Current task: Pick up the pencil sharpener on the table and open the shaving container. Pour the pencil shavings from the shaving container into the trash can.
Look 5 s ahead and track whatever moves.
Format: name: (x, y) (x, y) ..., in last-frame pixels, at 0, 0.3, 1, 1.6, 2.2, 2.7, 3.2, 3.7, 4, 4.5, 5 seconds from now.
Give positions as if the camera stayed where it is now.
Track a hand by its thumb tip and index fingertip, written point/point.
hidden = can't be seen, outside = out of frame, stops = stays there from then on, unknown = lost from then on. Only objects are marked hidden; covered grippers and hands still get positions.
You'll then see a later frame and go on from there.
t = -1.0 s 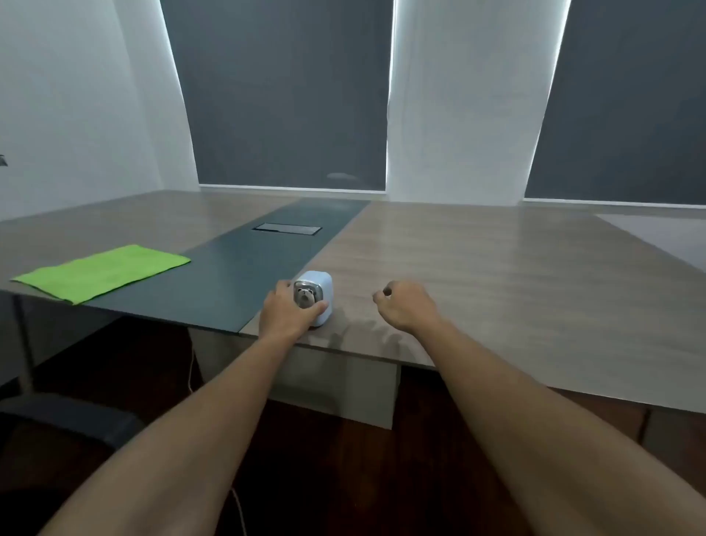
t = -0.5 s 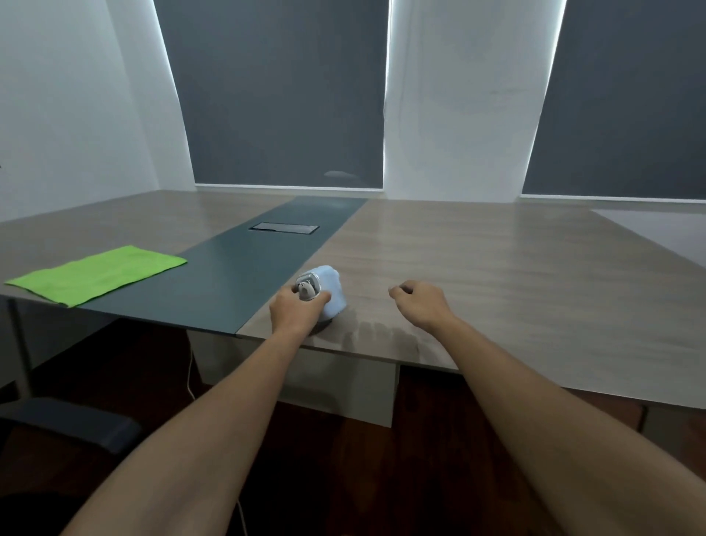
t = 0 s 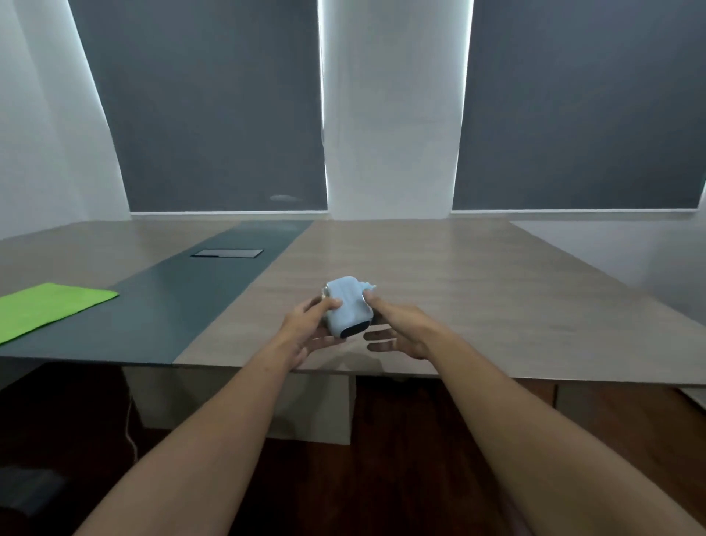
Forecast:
light blue pencil sharpener: (349, 306) (385, 305) (394, 318) (407, 331) stops
small translucent shavings container: hidden (405, 312) (456, 327) (537, 330) outside outside outside outside outside outside outside
left hand: (340, 305)/(339, 301) (378, 308)/(379, 298) (400, 331)/(380, 299) (448, 298)/(412, 278) outside/(693, 469) outside outside outside outside outside (661, 445)/(636, 436)
right hand: (362, 294)/(359, 315) (398, 308)/(395, 315) (468, 330)/(473, 324) (552, 341)/(558, 325) outside outside outside outside outside outside (702, 437)/outside

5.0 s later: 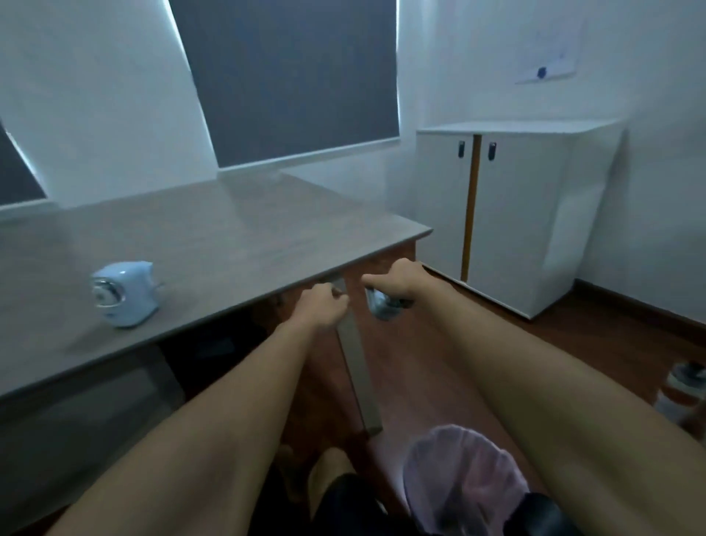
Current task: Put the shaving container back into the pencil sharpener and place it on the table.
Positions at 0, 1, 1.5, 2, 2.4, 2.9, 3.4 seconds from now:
light blue pencil sharpener: (126, 294) (117, 289) (90, 282) (49, 255) (27, 224) outside outside
small translucent shavings container: (385, 302) (174, 269) (140, 257) (111, 244) (65, 222) hidden hidden
left hand: (346, 296)/(340, 298) (128, 291)/(91, 269) (66, 272)/(59, 268) (19, 244)/(11, 230) outside outside outside
right hand: (360, 278)/(390, 298) (171, 258)/(189, 256) (145, 246)/(158, 248) (109, 232)/(130, 232) (63, 193)/(71, 221) (28, 226)/(25, 257) (65, 275)/(74, 290)

